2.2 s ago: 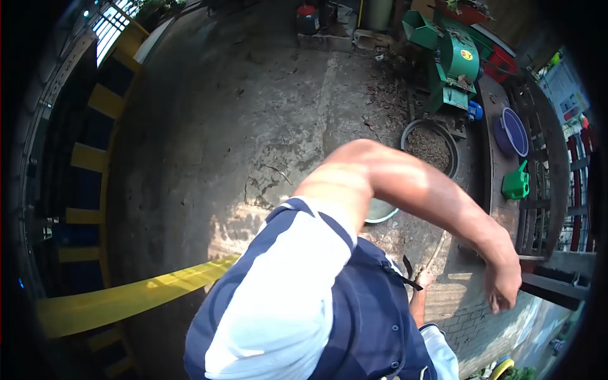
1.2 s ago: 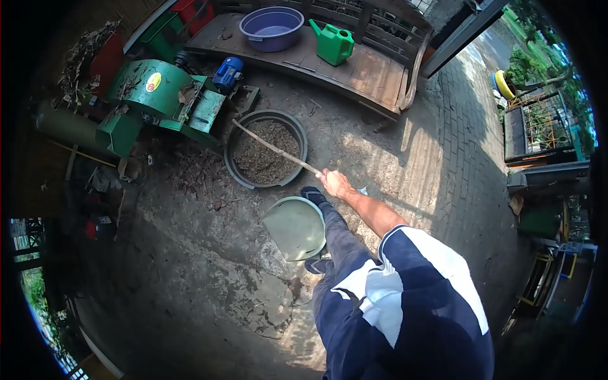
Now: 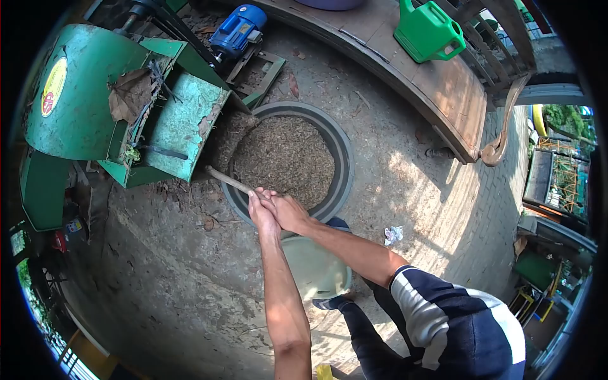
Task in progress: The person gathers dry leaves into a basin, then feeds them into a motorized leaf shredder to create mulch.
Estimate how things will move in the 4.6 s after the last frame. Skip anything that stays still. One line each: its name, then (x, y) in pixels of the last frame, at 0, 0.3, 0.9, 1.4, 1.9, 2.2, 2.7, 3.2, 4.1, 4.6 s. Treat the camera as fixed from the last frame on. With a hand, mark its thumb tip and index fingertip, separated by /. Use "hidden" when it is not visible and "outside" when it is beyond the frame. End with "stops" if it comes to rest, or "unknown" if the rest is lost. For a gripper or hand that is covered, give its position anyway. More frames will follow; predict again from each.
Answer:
long wooden stick: (231, 181) (222, 145) (219, 166) (224, 169) (216, 141) (219, 162) (219, 156) (223, 148) (226, 166) (214, 168)
left hand: (248, 194)/(262, 187) (225, 152)/(238, 139) (234, 173)/(247, 165) (239, 187)/(259, 190) (218, 139)/(227, 139) (234, 162)/(239, 167) (236, 158)/(231, 164) (238, 146)/(240, 157) (254, 177)/(247, 182) (225, 178)/(239, 176)
right hand: (265, 202)/(272, 204) (234, 151)/(247, 157) (244, 175)/(248, 180) (253, 189)/(253, 192) (229, 156)/(231, 145) (241, 178)/(242, 164) (239, 177)/(242, 168) (240, 174)/(244, 158) (253, 199)/(254, 186) (232, 185)/(238, 183)

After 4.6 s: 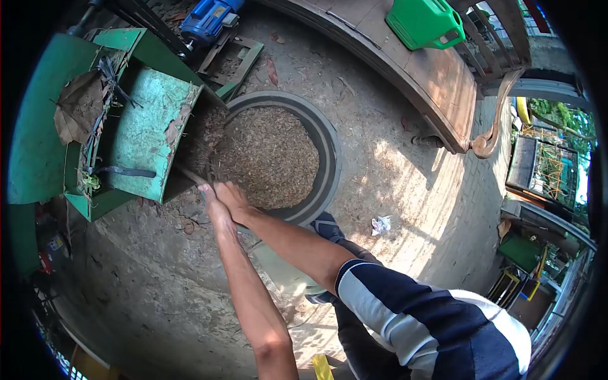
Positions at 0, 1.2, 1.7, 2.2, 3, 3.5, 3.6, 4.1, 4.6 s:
long wooden stick: (188, 174) (327, 309) (406, 349) (400, 373) outside outside outside outside hidden
left hand: (202, 185)/(217, 180) (306, 351)/(305, 343) outside outside outside outside outside outside unknown
right hand: (210, 191)/(217, 189) (338, 340)/(337, 338) (409, 360)/(409, 354) (406, 367)/(409, 368) outside (390, 378)/(389, 378) outside outside unknown

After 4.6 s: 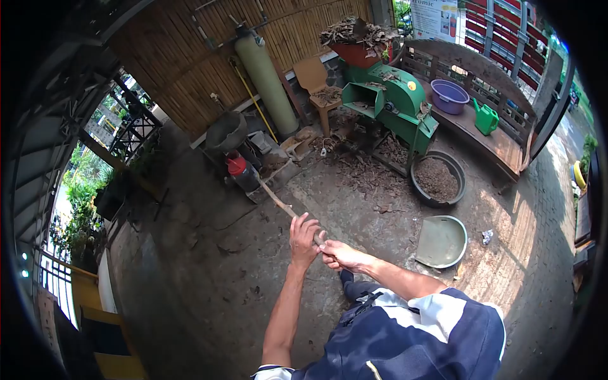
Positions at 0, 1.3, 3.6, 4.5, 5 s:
long wooden stick: (284, 206) (239, 44) (335, 14) (339, 21) (342, 19)
left hand: (322, 233)/(317, 222) (205, 47)/(214, 52) outside outside (337, 2)/(332, 5)
right hand: (321, 243)/(320, 251) (350, 64)/(357, 64) (355, 30)/(365, 27) stops

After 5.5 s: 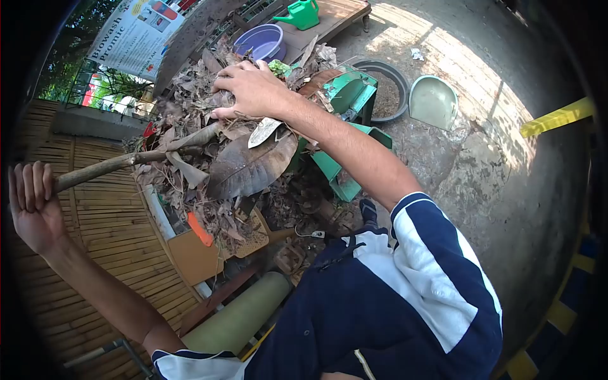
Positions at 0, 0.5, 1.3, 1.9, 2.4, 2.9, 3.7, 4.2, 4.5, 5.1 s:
long wooden stick: (138, 158) (73, 214) (93, 310) (309, 337) (370, 346) (416, 341) (533, 277) (555, 279) (549, 298) (532, 326)
right hand: (217, 117)/(219, 89) (212, 119)/(215, 91) (207, 65)/(213, 37) (454, 136)/(455, 143) (470, 260)/(471, 262) (473, 253)/(471, 236) (527, 260)/(526, 257) (546, 257)/(547, 252) (543, 275)/(545, 267) (537, 298)/(536, 296)

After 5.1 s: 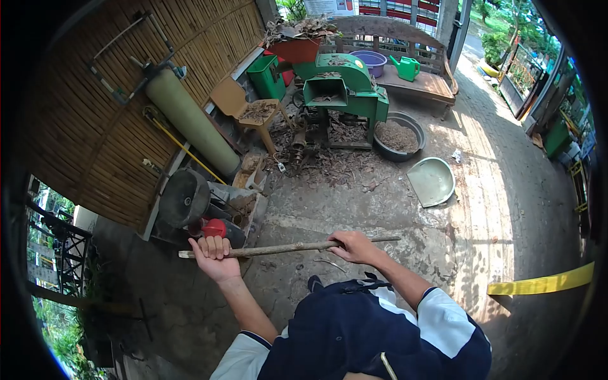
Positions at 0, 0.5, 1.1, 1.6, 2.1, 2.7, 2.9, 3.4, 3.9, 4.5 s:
long wooden stick: (290, 248) (293, 243) (322, 288) outside outside outside outside outside outside outside
left hand: (188, 240)/(206, 254) (196, 220)/(212, 239) (246, 277)/(265, 297) outside outside unknown
right hand: (331, 250)/(332, 242) (341, 250)/(341, 243) (352, 286)/(357, 282) (327, 369)/(332, 368) outside outside outside outside outside outside

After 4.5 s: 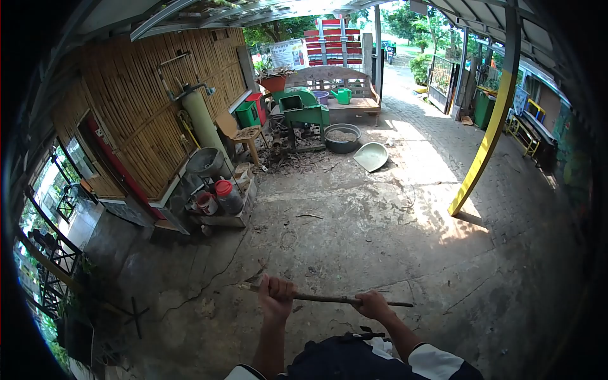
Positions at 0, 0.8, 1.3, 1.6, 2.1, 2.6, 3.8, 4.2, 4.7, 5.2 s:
long wooden stick: (325, 298) (322, 301) (313, 301) (314, 303) (300, 307) (281, 303) (264, 295) (300, 249) (337, 208) (328, 183)
left hand: (262, 273)/(272, 294) (266, 283)/(276, 300) (313, 287)/(316, 302) (318, 288)/(320, 304) (298, 292)/(301, 308) (277, 289)/(278, 305) (246, 279)/(250, 294) (288, 230)/(292, 246) (333, 187)/(338, 202) (321, 165)/(324, 176)
right hand: (355, 305)/(360, 303) (349, 304)/(354, 303) (342, 307)/(351, 304) (339, 308)/(351, 305) (330, 309)/(336, 307) (310, 310)/(318, 309) (286, 301)/(293, 300) (324, 258)/(330, 256) (356, 219)/(361, 218) (345, 194)/(349, 195)

